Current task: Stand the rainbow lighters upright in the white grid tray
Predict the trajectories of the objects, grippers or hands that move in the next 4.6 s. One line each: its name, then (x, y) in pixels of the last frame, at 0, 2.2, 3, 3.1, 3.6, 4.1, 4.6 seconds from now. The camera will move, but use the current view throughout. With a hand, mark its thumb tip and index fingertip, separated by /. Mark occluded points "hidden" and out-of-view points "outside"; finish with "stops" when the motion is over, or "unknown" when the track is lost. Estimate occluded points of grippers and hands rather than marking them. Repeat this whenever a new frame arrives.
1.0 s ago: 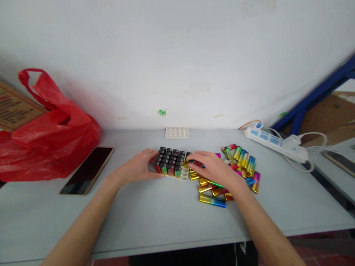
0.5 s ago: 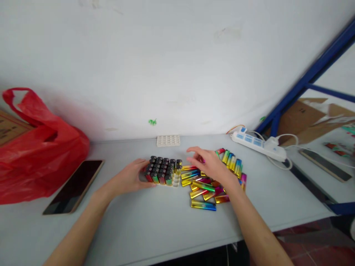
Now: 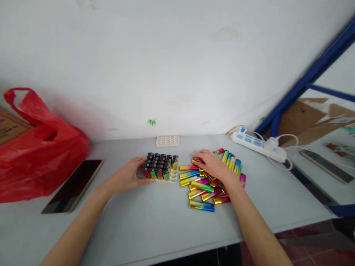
magenta and gold lighter: (197, 161) (197, 150) (179, 159) stops
red and gold lighter: (188, 168) (188, 168) (189, 167) (189, 166) (189, 166) (196, 152) (196, 148)
right hand: (195, 161)/(193, 161) (190, 148)/(193, 156) (177, 162)/(181, 161) (176, 162)/(182, 161) (194, 166)/(193, 165) (196, 151)/(196, 152) (192, 148)/(192, 153)

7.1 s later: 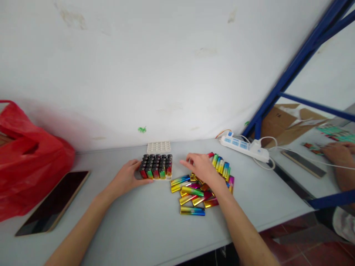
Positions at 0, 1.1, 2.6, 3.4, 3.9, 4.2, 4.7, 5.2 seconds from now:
white grid tray filled with lighters: (156, 170) (157, 170) (158, 170) (157, 171) (157, 170) (157, 169) (170, 151) (170, 152)
empty white grid tray: (159, 148) (159, 148) (159, 148) (159, 148) (159, 148) (183, 144) (170, 172) (166, 172)
green and gold lighter: hidden (186, 157) (178, 167) (168, 172) (180, 155) stops
left hand: (153, 180)/(146, 170) (154, 180)/(147, 171) (154, 180)/(147, 171) (155, 181)/(147, 172) (154, 180)/(146, 171) (153, 179)/(145, 172) (165, 160)/(159, 156) unknown
right hand: (180, 163)/(187, 164) (178, 156)/(185, 164) (172, 166)/(177, 171) (169, 171)/(180, 179) (169, 154)/(164, 149) (189, 154)/(187, 149) (179, 180)/(176, 174) (174, 179)/(171, 173)

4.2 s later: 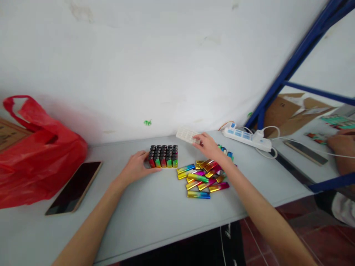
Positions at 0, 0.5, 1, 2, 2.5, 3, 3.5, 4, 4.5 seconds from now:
white grid tray filled with lighters: (164, 159) (176, 142) (175, 143) stops
empty white grid tray: (187, 135) (177, 161) (173, 162) (175, 165) stops
red and gold lighter: (211, 147) (211, 147) (211, 147) (209, 142) (189, 142) (193, 143) (194, 150) (191, 151) (179, 156)
left hand: (161, 169)/(153, 162) (171, 151)/(164, 148) unknown
right hand: (193, 145)/(191, 140) (185, 168)/(182, 162) (180, 168)/(177, 162) (205, 144)/(203, 142) (186, 142)/(189, 140) (188, 140)/(190, 149) (187, 148)/(192, 158) (185, 149)/(191, 158) (176, 157)/(179, 162)

